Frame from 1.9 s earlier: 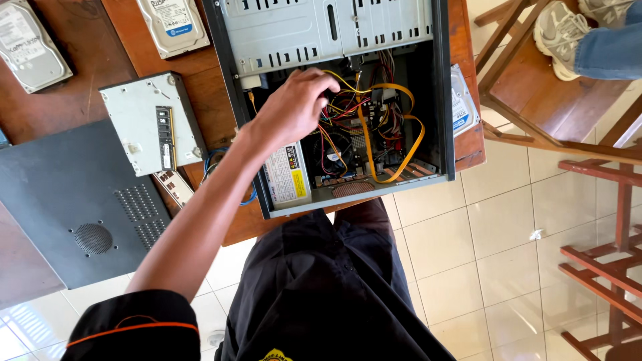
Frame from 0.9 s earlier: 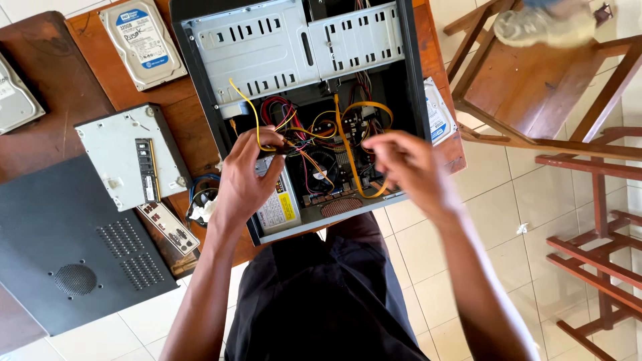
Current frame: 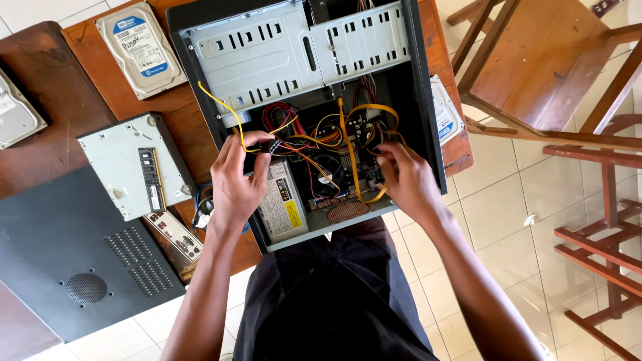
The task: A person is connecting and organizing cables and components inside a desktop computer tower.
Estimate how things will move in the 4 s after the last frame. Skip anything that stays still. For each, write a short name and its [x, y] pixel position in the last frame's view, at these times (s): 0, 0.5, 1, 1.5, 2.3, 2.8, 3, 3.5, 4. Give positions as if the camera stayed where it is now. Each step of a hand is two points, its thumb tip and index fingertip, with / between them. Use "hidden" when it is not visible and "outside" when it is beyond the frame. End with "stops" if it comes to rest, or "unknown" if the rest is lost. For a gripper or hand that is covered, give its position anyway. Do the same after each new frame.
multicolored power cable bundle with black connector and loose yellow wire: [274, 145] [257, 142] [262, 139] [265, 143] [264, 142] [262, 133] [260, 132] [264, 137] [270, 140]
flat orange SATA cable: [382, 191] [393, 172] [374, 157] [383, 160] [385, 161] [383, 158] [363, 151] [337, 146] [362, 140]
left hand: [262, 148]/[267, 140] [249, 138]/[253, 133] [261, 137]/[257, 133] [261, 138]/[264, 134] [264, 138]/[268, 133] [255, 133]/[259, 128] [253, 135]/[258, 129] [255, 145]/[258, 134] [262, 145]/[264, 139]
right hand: [378, 160]/[374, 152] [414, 164]/[400, 159] [397, 156]/[378, 135] [395, 165]/[378, 149] [390, 162]/[378, 156] [389, 161]/[375, 154] [393, 163]/[369, 141] [388, 169]/[371, 124] [400, 163]/[391, 121]

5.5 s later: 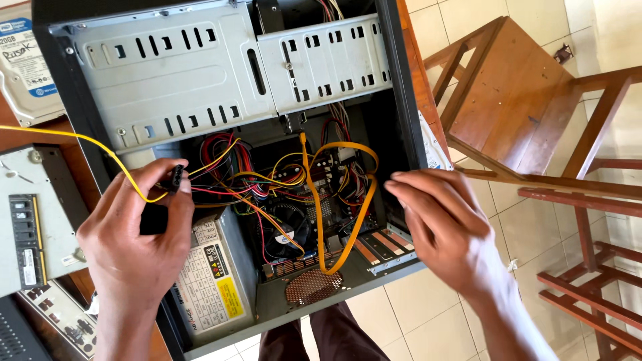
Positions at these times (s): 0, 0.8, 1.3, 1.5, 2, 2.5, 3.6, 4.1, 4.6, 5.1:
multicolored power cable bundle with black connector and loose yellow wire: [176, 178] [184, 178] [186, 178] [186, 175] [183, 174] [185, 174] [186, 171] [183, 171] [186, 179] [184, 171]
flat orange SATA cable: [361, 216] [375, 257] [386, 264] [378, 274] [468, 293] stops
left hand: [176, 179]/[180, 163] [180, 184]/[184, 166] [185, 180]/[186, 163] [184, 178]/[185, 161] [185, 175]/[185, 159] [186, 175]/[185, 159] [186, 174]/[186, 159] [185, 172]/[185, 158] [187, 181]/[194, 167] [191, 182]/[192, 163]
right hand: [407, 197]/[389, 185] [403, 228]/[392, 231] [393, 230]/[401, 243] [386, 227]/[367, 197] [385, 220]/[351, 192] [386, 221]/[352, 186] [371, 200]/[358, 188] [458, 211]/[461, 199] [464, 253]/[450, 247] [362, 252]/[358, 250]

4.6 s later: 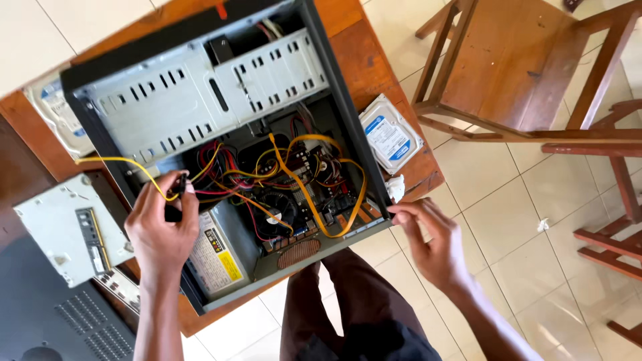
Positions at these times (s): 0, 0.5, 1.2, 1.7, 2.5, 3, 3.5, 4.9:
multicolored power cable bundle with black connector and loose yellow wire: [181, 183] [178, 178] [172, 183] [202, 174] [261, 152] [244, 157] [196, 160] [227, 146]
left hand: [182, 185]/[184, 174] [186, 185]/[182, 171] [170, 192]/[175, 179] [181, 186]/[190, 169] [240, 182]/[243, 155] [245, 181]/[236, 151] [182, 166]/[194, 154] [195, 199]/[192, 179]
right hand: [400, 213]/[389, 210] [337, 223]/[336, 222] [332, 215]/[337, 209] [233, 208]/[223, 180] [279, 180]/[272, 186] [266, 201]/[255, 189] [258, 207]/[259, 190] [294, 196]/[296, 186]

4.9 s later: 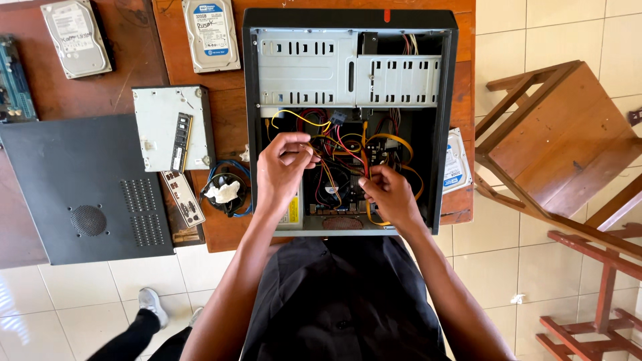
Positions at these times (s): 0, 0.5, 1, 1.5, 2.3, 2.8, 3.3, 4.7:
multicolored power cable bundle with black connector and loose yellow wire: [337, 122] [326, 140] [340, 151] [339, 144] [344, 146] [348, 143] [356, 140] [349, 134]
left hand: [307, 153]/[310, 137] [308, 178]/[314, 172] [297, 188]/[307, 184] [297, 184]/[305, 177] [298, 186]/[305, 179] [299, 186]/[306, 180] [304, 185]/[309, 178] [278, 190]/[283, 187]
right hand: [362, 183]/[364, 175] [368, 191]/[373, 173] [367, 197]/[365, 186] [387, 192]/[376, 187] [385, 195]/[374, 191] [404, 201]/[394, 194] [426, 197]/[416, 189] [431, 192]/[422, 186]

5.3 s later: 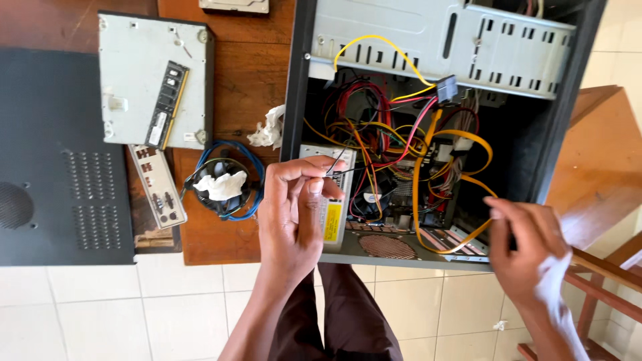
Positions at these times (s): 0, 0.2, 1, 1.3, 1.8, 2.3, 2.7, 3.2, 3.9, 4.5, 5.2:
multicolored power cable bundle with black connector and loose yellow wire: [439, 95] [450, 111] [456, 108] [454, 108] [450, 109] [449, 112] [449, 109] [451, 108] [454, 108] [448, 98] [440, 102]
left hand: [314, 183]/[322, 179] [341, 183]/[348, 183] [334, 173]/[347, 170] [333, 173]/[348, 171] [336, 173]/[349, 168] [337, 173]/[350, 169] [338, 175]/[350, 173] [343, 173]/[353, 169] [344, 175]/[354, 172] [342, 173]/[352, 171] [340, 172]/[351, 171]
right hand: [506, 212]/[490, 202] [442, 227]/[428, 223] [423, 208]/[366, 174] [426, 207]/[369, 176] [424, 200]/[380, 181] [373, 216]/[376, 181] [392, 208]/[391, 178] [396, 191]/[391, 190] [396, 194]/[391, 190] [367, 171]/[377, 175] [369, 166]/[376, 174]

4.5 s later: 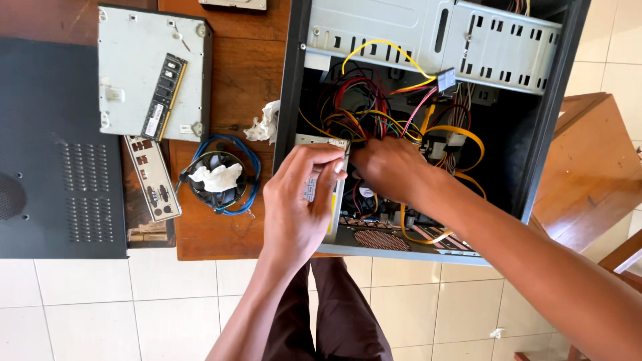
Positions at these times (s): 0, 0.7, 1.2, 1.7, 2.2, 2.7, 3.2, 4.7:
multicolored power cable bundle with black connector and loose yellow wire: [437, 85] [430, 89] [432, 94] [437, 99] [432, 99] [436, 100] [437, 100] [437, 94]
right hand: [361, 166]/[371, 171] [363, 161]/[370, 169] [375, 200]/[368, 179] [375, 195]/[375, 186] [375, 195]/[382, 186] [385, 193]/[383, 173] [383, 191]/[386, 181] [394, 177]/[398, 172]

